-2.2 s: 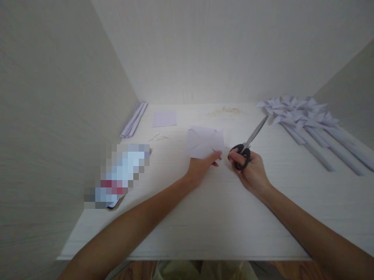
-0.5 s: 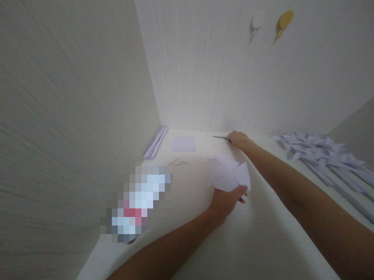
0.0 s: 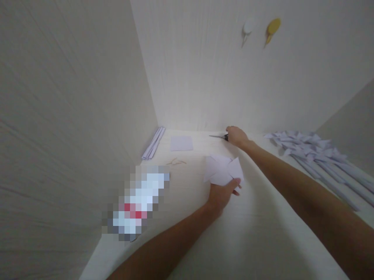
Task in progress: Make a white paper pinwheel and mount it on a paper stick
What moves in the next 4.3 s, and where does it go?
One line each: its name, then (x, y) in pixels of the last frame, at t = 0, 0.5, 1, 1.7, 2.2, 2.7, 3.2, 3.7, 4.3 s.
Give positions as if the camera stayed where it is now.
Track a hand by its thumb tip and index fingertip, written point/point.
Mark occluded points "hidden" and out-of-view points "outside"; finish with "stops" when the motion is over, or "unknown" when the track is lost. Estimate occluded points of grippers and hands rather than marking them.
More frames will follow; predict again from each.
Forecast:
left hand: (240, 179)/(238, 180) (238, 177)/(235, 177) (246, 182)/(244, 192) (240, 179)/(238, 183) stops
right hand: (226, 136)/(225, 134) (243, 169)/(242, 180) (247, 179)/(245, 190) (244, 188)/(245, 189) (243, 188)/(242, 189) (243, 184)/(241, 186) stops

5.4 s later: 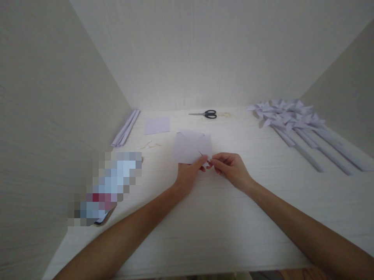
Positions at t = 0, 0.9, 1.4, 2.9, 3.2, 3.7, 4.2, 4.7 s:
white paper square with diagonal cuts: (193, 148) (194, 147) (195, 148) (194, 148) (195, 147) (196, 147) (200, 149) (201, 149)
left hand: (207, 155)/(208, 160) (207, 156)/(205, 160) (208, 156)/(207, 161) (208, 155)/(208, 160) (208, 156)/(209, 161) (209, 156)/(209, 162) (202, 151)/(199, 149) (197, 149)/(196, 150)
right hand: (210, 161)/(209, 164) (210, 163)/(211, 162) (211, 160)/(210, 163) (211, 160)/(209, 163) (210, 161)/(210, 163) (210, 161)/(211, 163) (210, 166)/(216, 167) (219, 153)/(221, 153)

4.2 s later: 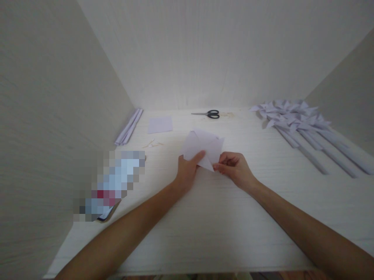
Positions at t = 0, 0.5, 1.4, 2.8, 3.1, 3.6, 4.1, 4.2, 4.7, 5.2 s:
white paper square with diagonal cuts: (203, 149) (204, 149) (202, 144) (204, 147) (206, 147) (207, 146) (209, 143) (209, 146) (203, 143) (202, 143)
left hand: (205, 151)/(201, 148) (200, 149)/(199, 149) (208, 152)/(203, 154) (210, 154)/(204, 149) (211, 155)/(205, 147) (207, 151)/(203, 150) (207, 154)/(206, 152) (212, 158)/(210, 154) (208, 154)/(206, 149) (208, 152)/(204, 148)
right hand: (213, 166)/(219, 167) (222, 153)/(224, 153) (217, 157)/(217, 163) (207, 168)/(212, 171) (209, 166)/(211, 170) (210, 162)/(209, 164) (224, 148)/(228, 151) (228, 146)/(228, 150) (210, 163)/(213, 167) (210, 167)/(209, 168)

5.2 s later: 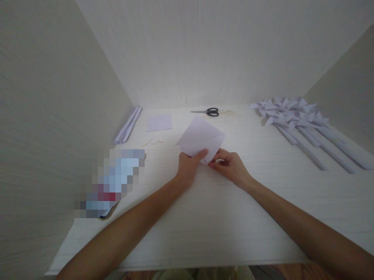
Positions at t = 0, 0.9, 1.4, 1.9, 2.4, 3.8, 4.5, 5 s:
left hand: (207, 150)/(203, 146) (207, 149)/(204, 145) (206, 149)/(202, 143) (198, 144)/(198, 144) (215, 156)/(209, 148) (205, 149)/(198, 139) (207, 150)/(200, 140) (199, 144)/(197, 143)
right hand: (209, 164)/(208, 165) (207, 162)/(209, 166) (207, 162)/(213, 166) (219, 148)/(220, 149) (225, 143)/(226, 143) (209, 161)/(212, 164) stops

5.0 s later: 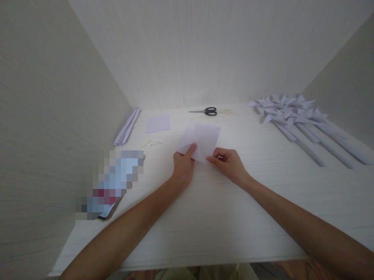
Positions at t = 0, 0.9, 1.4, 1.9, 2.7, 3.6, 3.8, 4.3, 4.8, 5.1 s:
white paper square with diagonal cuts: (199, 142) (203, 144) (206, 145) (207, 146) (206, 146) (207, 147) (207, 148) (216, 156) (214, 150) (213, 148)
left hand: (196, 144)/(195, 142) (199, 146)/(199, 145) (206, 150)/(205, 148) (206, 150)/(206, 148) (207, 150)/(206, 148) (208, 151)/(205, 148) (208, 153)/(206, 148) (215, 161)/(214, 157) (212, 155)/(210, 158) (211, 154)/(210, 156)
right hand: (207, 158)/(212, 162) (210, 161)/(210, 162) (214, 154)/(216, 155) (213, 152)/(215, 156) (213, 153)/(215, 157) (213, 153)/(215, 156) (217, 151)/(223, 145) (215, 160)/(220, 146) (216, 153)/(223, 143) (215, 151)/(224, 144)

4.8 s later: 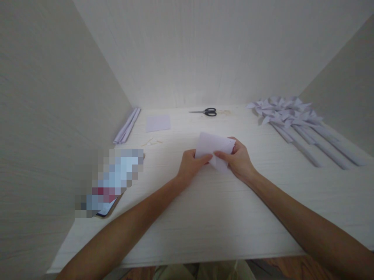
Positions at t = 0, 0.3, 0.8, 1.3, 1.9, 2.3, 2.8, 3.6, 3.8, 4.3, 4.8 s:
white paper square with diagonal cuts: (214, 149) (213, 148) (212, 148) (205, 146) (208, 145) stops
left hand: (211, 155)/(210, 157) (211, 154)/(210, 155) (209, 153)/(208, 154) (204, 149)/(202, 148) (207, 152)/(205, 153) stops
right hand: (216, 152)/(222, 143) (215, 150)/(223, 143) (217, 148)/(223, 142) (220, 158)/(219, 158) (218, 151)/(219, 153) (216, 149)/(219, 155) (214, 151)/(215, 153) (213, 154)/(215, 156) (212, 155)/(214, 157) (212, 153)/(215, 156) (213, 152)/(216, 155)

